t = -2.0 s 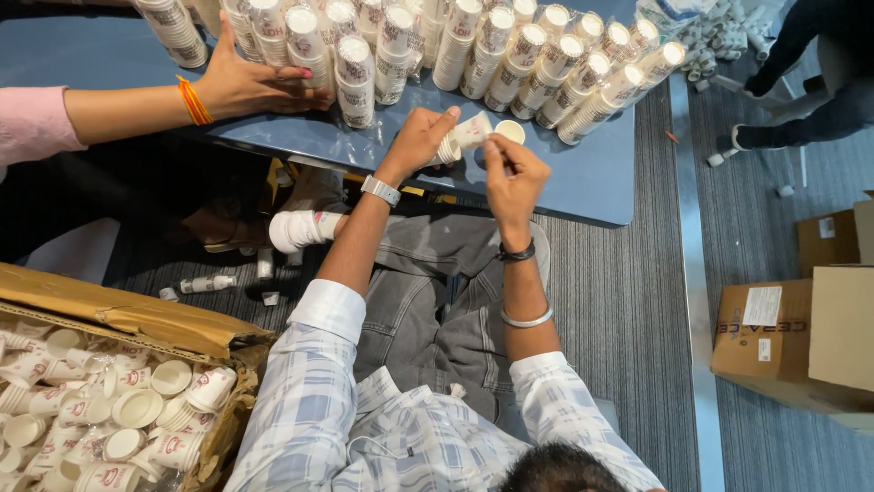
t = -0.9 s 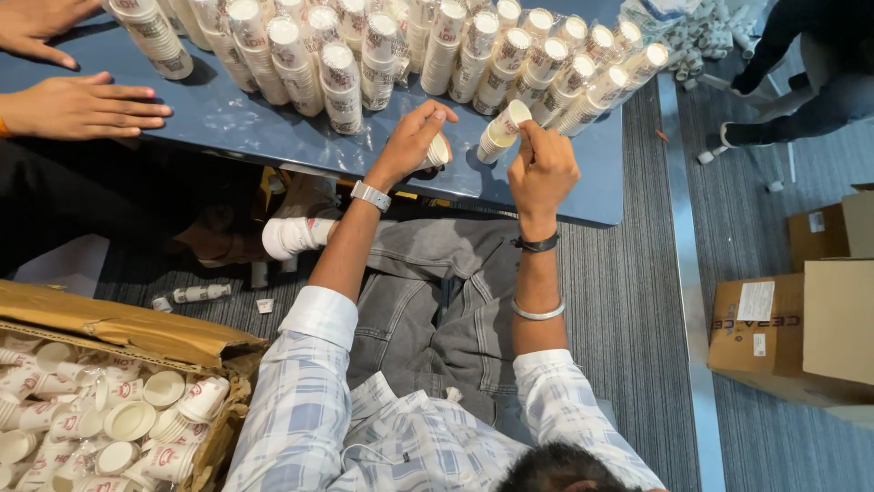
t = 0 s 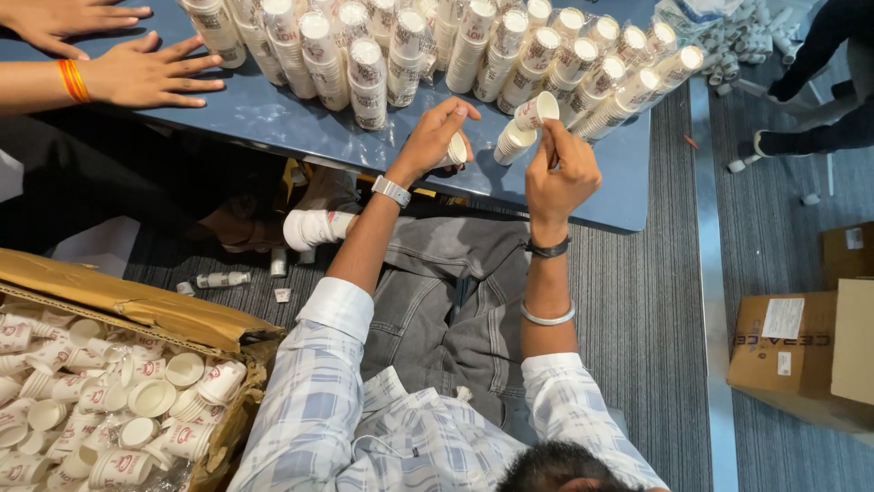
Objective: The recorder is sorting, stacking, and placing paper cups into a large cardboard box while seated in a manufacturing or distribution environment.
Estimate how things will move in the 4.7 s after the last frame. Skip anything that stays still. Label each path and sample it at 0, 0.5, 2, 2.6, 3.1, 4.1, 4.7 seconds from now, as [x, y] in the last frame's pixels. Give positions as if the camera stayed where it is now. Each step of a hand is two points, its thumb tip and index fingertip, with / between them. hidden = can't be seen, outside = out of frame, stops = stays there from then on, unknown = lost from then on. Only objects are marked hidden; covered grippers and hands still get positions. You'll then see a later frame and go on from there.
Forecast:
left hand: [465, 108]/[477, 120] [464, 107]/[477, 116] [450, 95]/[469, 112] [446, 91]/[472, 114] [441, 92]/[469, 114] [427, 90]/[468, 116] [414, 207]/[401, 188]
right hand: [538, 132]/[541, 123] [482, 155]/[481, 144] [460, 161]/[461, 160] [480, 153]/[481, 147] [535, 145]/[529, 133] [530, 147]/[522, 133] [466, 168]/[472, 164]

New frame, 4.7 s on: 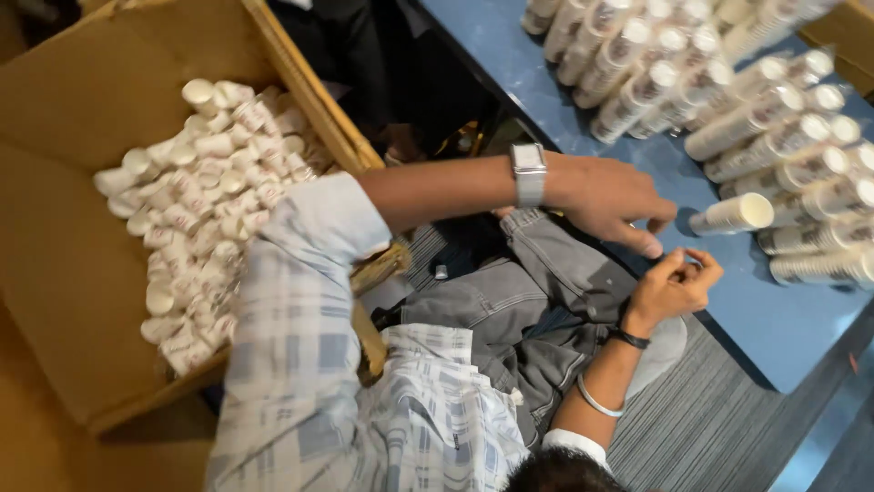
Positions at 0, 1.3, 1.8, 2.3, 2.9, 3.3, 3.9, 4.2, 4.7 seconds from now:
short bunch of nested paper cups: hidden hidden [327, 45] [716, 275] [677, 271] [690, 273] [737, 279] [747, 272] [725, 242]
left hand: [652, 249]/[642, 225] [248, 139]/[216, 127] [326, 80]/[351, 36] [704, 295]/[733, 259] [657, 292]/[724, 249] [677, 298]/[750, 252] [761, 294]/[727, 285] [747, 257]/[733, 272] [754, 216]/[736, 243]
right hand: [684, 251]/[692, 252] [653, 266]/[660, 261] [643, 264]/[649, 257] [710, 290]/[718, 282] [675, 280]/[665, 280] [717, 300]/[703, 285] [746, 299]/[746, 299] [797, 301]/[798, 301] [791, 279]/[800, 274]

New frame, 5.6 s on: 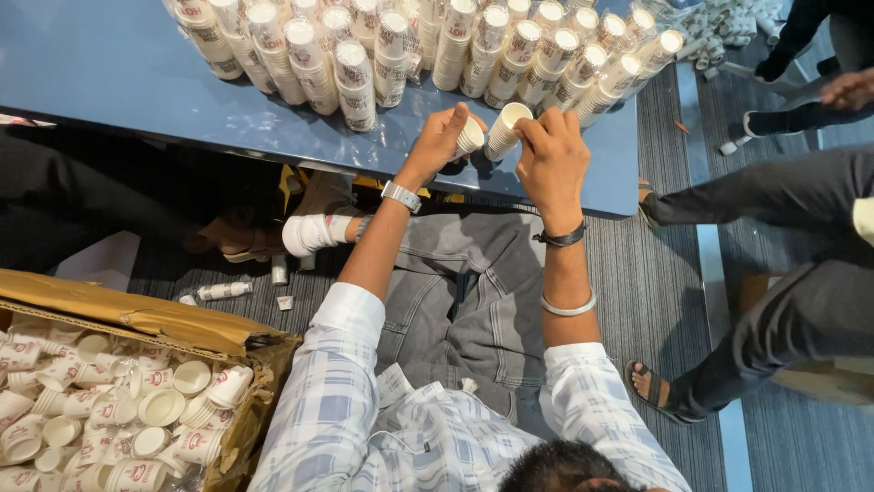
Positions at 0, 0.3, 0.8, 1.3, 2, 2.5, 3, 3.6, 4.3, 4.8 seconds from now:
short bunch of nested paper cups: [467, 135] [469, 135] [464, 137] [466, 141] [461, 140] [462, 137] [457, 127] [451, 124] [451, 134] [455, 133]
left hand: [462, 105]/[483, 132] [459, 104]/[483, 135] [455, 101]/[481, 133] [459, 100]/[481, 140] [449, 97]/[479, 136] [448, 98]/[475, 138] [439, 91]/[468, 126] [434, 88]/[462, 121] [437, 88]/[467, 112] [441, 90]/[470, 109]
right hand: [522, 130]/[521, 126] [476, 146]/[480, 143] [536, 115]/[536, 112] [476, 151]/[478, 146] [531, 131]/[526, 123] [470, 147]/[472, 144] outside [458, 121]/[459, 116] [526, 116]/[527, 114] [480, 134]/[479, 124]

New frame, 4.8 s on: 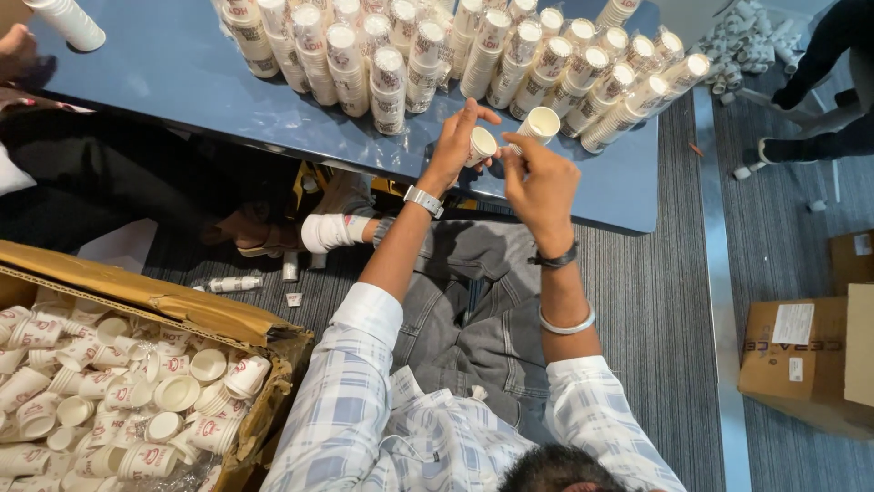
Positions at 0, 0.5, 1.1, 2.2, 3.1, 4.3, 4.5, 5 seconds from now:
short bunch of nested paper cups: hidden hidden hidden hidden [88, 356] [3, 422] outside [51, 229]
left hand: [468, 102]/[495, 123] [460, 100]/[494, 119] [451, 104]/[493, 121] [475, 133]/[468, 147] [114, 355]/[73, 349] outside outside [48, 260]/[41, 196]
right hand: [506, 148]/[506, 139] [567, 113]/[567, 104] [485, 160]/[484, 154] [490, 187]/[506, 168] [489, 215]/[495, 198] [485, 215]/[489, 200] [486, 213]/[489, 198] [370, 256]/[406, 192]

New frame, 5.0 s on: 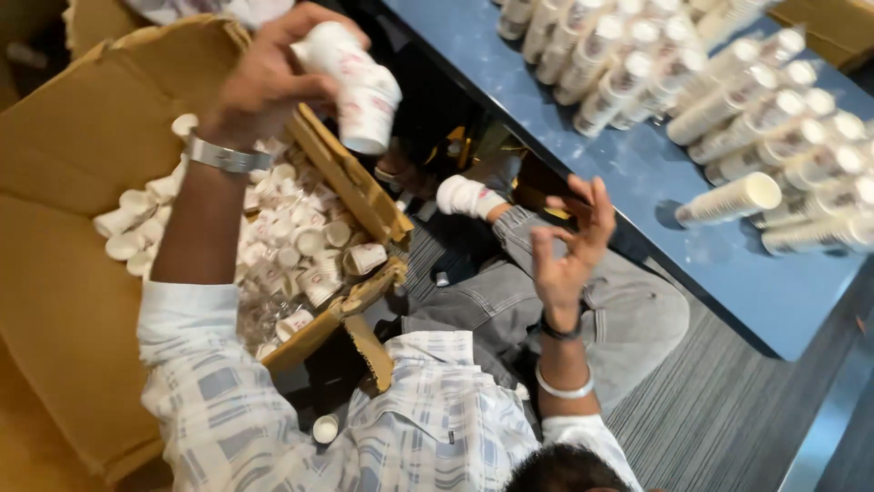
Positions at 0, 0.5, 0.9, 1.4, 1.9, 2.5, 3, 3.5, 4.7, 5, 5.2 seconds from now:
short bunch of nested paper cups: [347, 71] [638, 192] [653, 214] [628, 221] [631, 178] [679, 124] [664, 153] [659, 162] [668, 196] [667, 194] [675, 212]
single white paper cup with red logo: [365, 124] [556, 274] [556, 274] [556, 274] [556, 274] [680, 264] hidden hidden hidden hidden hidden
left hand: [337, 93]/[351, 44] [644, 198]/[652, 176] [638, 223]/[662, 199] [626, 214]/[653, 196] [629, 175]/[640, 170] [673, 118]/[688, 114] [654, 140]/[670, 135] [649, 155]/[667, 146] [672, 182]/[677, 181] [647, 130]/[666, 139] [663, 174]/[677, 173]
right hand: [541, 222]/[606, 182] [647, 202]/[678, 187] [680, 243]/[700, 224] [654, 248]/[668, 219] [614, 236]/[631, 224] [658, 265]/[686, 256] [764, 182]/[775, 169] [665, 186]/[702, 145] [649, 210]/[704, 191] [665, 219]/[705, 208] [651, 215]/[693, 206]

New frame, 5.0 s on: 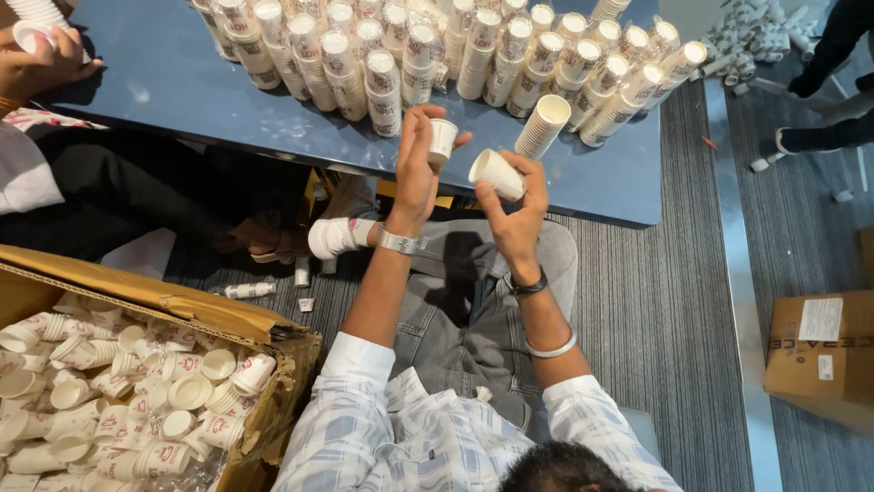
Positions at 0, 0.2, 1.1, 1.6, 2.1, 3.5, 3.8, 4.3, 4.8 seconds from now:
tall stack of white paper cups: [541, 127] [541, 127] [541, 127] [541, 127] [541, 127] [541, 127] [541, 127] [537, 140] [569, 167]
short bunch of nested paper cups: [471, 160] [487, 170] [479, 162] [479, 145] [477, 148] [471, 145] [462, 133] [464, 132] [469, 132]
left hand: [422, 118]/[445, 115] [457, 147]/[471, 137] [480, 146]/[494, 148] [474, 119]/[490, 127] [468, 117]/[490, 135] [454, 114]/[482, 128] [462, 121]/[461, 117] [479, 124]/[457, 122] [541, 186]/[523, 149]
right hand: [480, 182]/[504, 156] [470, 183]/[496, 159] [494, 160]/[495, 163] [552, 123]/[559, 121] [486, 158]/[486, 152] [547, 122]/[546, 116] [577, 106]/[577, 103] [520, 140]/[552, 94] [577, 171]/[605, 135]

